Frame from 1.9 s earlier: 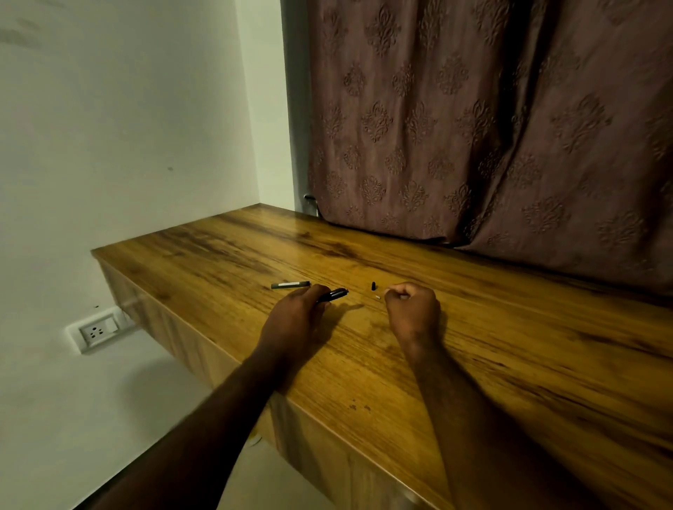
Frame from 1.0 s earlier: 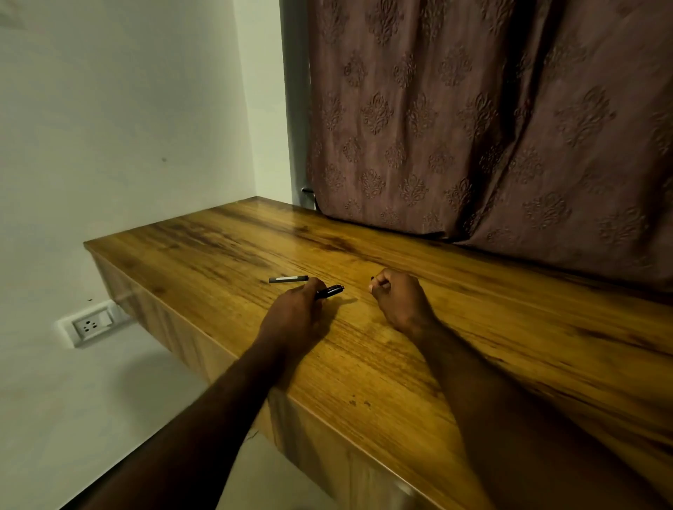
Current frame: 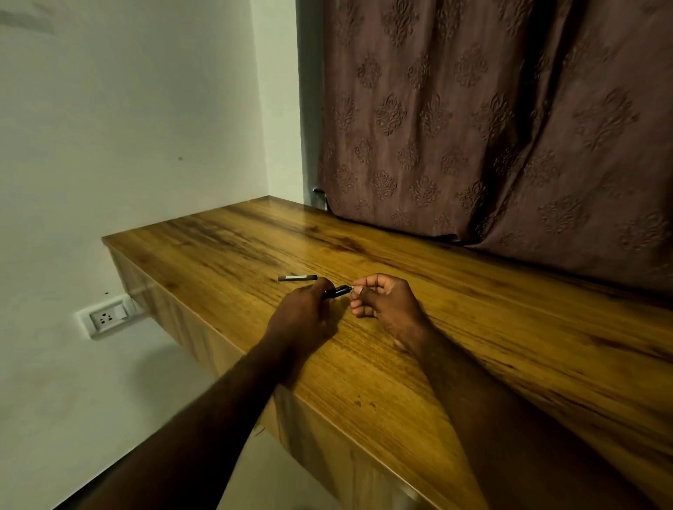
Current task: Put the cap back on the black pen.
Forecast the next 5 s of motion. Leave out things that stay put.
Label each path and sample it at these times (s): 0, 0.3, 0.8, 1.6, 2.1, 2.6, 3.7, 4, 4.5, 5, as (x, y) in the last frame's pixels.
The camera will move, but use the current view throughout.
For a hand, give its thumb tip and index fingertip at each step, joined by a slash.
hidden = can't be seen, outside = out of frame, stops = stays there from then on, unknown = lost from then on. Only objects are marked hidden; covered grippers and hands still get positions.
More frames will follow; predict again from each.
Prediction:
black pen: (332, 293) (332, 294) (332, 294) (333, 293) (338, 293) (337, 289) (338, 293) (338, 292) (341, 291) (352, 278)
right hand: (355, 289)/(353, 287) (355, 291)/(351, 290) (353, 288)/(351, 296) (355, 282)/(354, 293) (379, 280)/(385, 272) (378, 278)/(374, 276) (357, 285)/(355, 289) (356, 274)/(354, 298) (352, 280)/(355, 285) (377, 255)/(374, 262)

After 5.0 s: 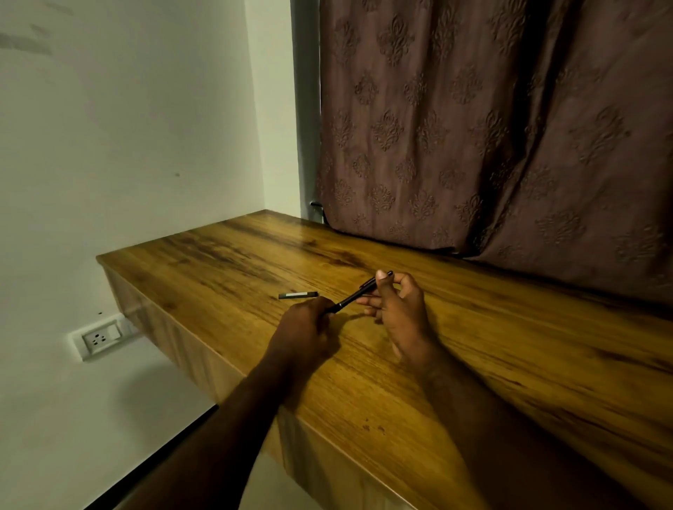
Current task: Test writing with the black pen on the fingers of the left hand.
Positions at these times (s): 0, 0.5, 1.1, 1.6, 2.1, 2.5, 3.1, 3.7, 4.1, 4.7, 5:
black pen: (354, 295) (367, 272) (378, 277) (385, 277) (384, 279) (383, 279) (382, 277) (383, 276) (383, 277) (383, 278) (391, 267)
left hand: (337, 315)/(337, 317) (336, 314)/(328, 325) (306, 305)/(327, 316) (321, 331)/(330, 322) (318, 333)/(332, 317) (321, 336)/(334, 320) (325, 335)/(334, 325) (328, 337)/(337, 329) (325, 338)/(335, 328) (323, 334)/(333, 324) (341, 327)/(349, 305)
right hand: (379, 272)/(376, 278) (391, 233)/(361, 253) (407, 236)/(383, 270) (417, 237)/(394, 267) (416, 239)/(391, 268) (411, 235)/(388, 269) (408, 231)/(386, 269) (410, 231)/(387, 267) (410, 234)/(387, 266) (414, 237)/(389, 267) (427, 230)/(399, 257)

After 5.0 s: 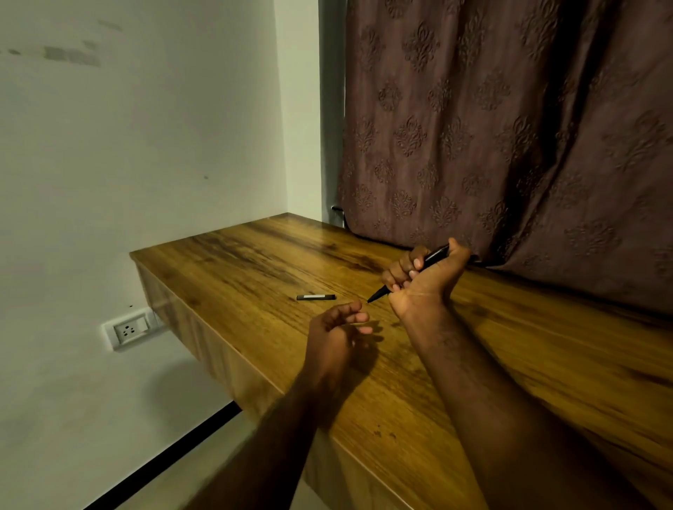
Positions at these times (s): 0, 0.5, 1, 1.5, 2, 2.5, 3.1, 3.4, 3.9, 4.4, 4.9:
black pen: (409, 273) (410, 264) (411, 266) (384, 285) (405, 301) (415, 297) (415, 283) (404, 278) (410, 271) (408, 271) (413, 270)
left hand: (357, 331)/(366, 310) (362, 325)/(367, 295) (359, 322)/(359, 289) (348, 307)/(357, 311) (365, 327)/(368, 325) (361, 319)/(353, 296) (378, 332)/(350, 287) (375, 338)/(357, 287) (374, 335)/(356, 285) (374, 336)/(362, 284) (368, 335)/(354, 284)
right hand: (448, 237)/(418, 263) (452, 229)/(421, 255) (452, 230)/(422, 256) (387, 265)/(380, 262) (403, 290)/(439, 269) (414, 292)/(455, 279) (420, 276)/(457, 263) (410, 269)/(445, 255) (416, 261)/(453, 248) (413, 260)/(449, 247) (420, 260)/(456, 247)

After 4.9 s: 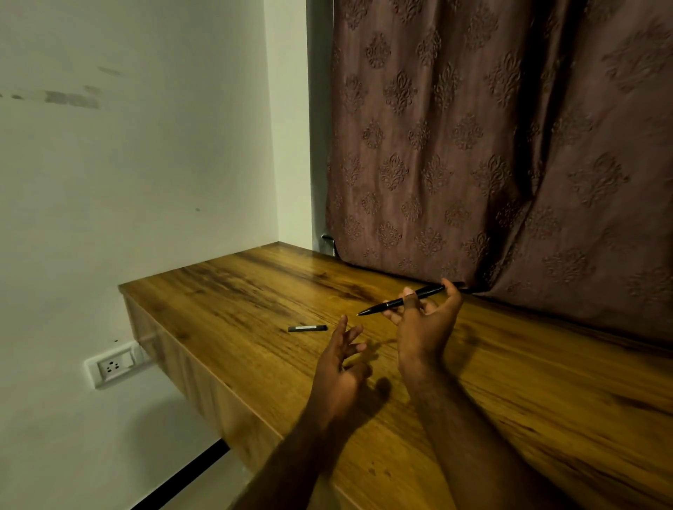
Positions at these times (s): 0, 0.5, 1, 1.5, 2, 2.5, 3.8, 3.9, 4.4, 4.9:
black pen: (402, 301) (397, 305) (398, 306) (396, 302) (394, 299) (376, 308) (392, 289) (393, 290) (398, 292) (401, 287)
left hand: (360, 367)/(344, 315) (363, 364)/(346, 316) (365, 365)/(347, 316) (366, 363)/(349, 314) (368, 360)/(351, 313) (361, 347)/(361, 340) (361, 354)/(359, 336) (360, 355)/(357, 335) (359, 355)/(354, 332) (357, 356)/(354, 330)
right hand: (408, 291)/(442, 277) (407, 295)/(439, 283) (410, 292)/(438, 281) (406, 289)/(432, 276) (402, 284)/(427, 265) (371, 297)/(397, 259) (383, 280)/(394, 270) (384, 280)/(400, 256) (396, 281)/(417, 246) (398, 278)/(422, 244)

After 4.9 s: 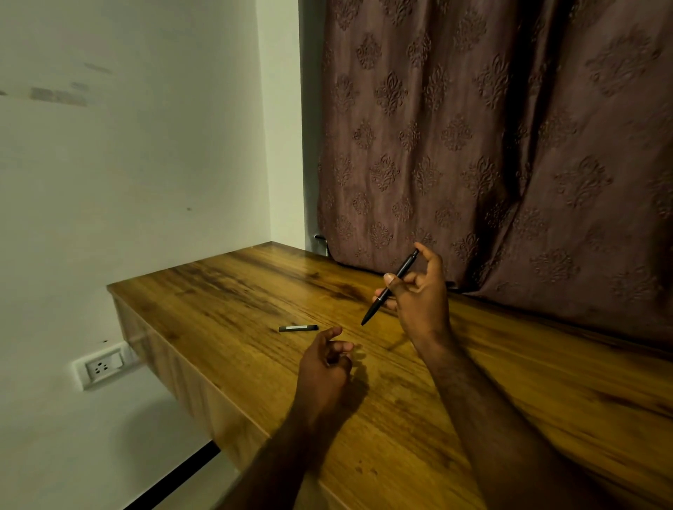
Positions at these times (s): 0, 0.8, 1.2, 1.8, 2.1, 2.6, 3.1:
black pen: (390, 287) (396, 287) (392, 286) (409, 297) (419, 306) stops
left hand: (347, 355)/(343, 329) (360, 362)/(336, 318) (363, 362)/(338, 317) (357, 364)/(341, 320) stops
right hand: (387, 277)/(411, 244) (398, 272)/(424, 246) (392, 273)/(418, 245) (436, 263)/(418, 277) (458, 270)/(435, 298) (457, 272)/(434, 297) (450, 267)/(427, 297)

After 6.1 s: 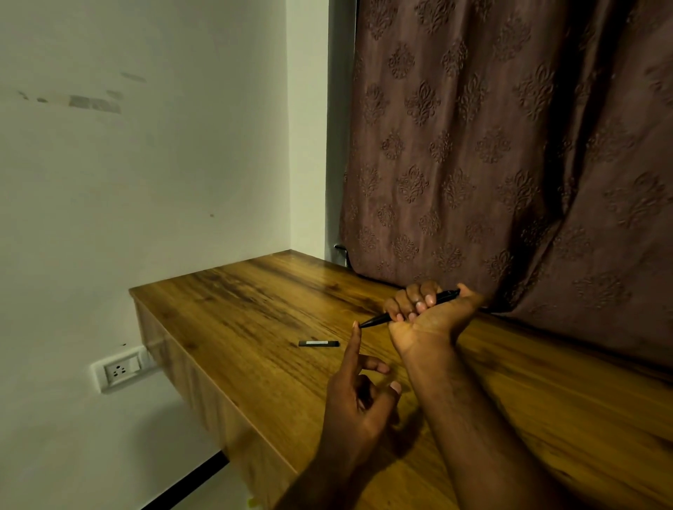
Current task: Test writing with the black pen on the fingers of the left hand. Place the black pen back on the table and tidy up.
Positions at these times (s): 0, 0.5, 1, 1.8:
black pen: hidden (382, 323) (338, 333) (321, 354)

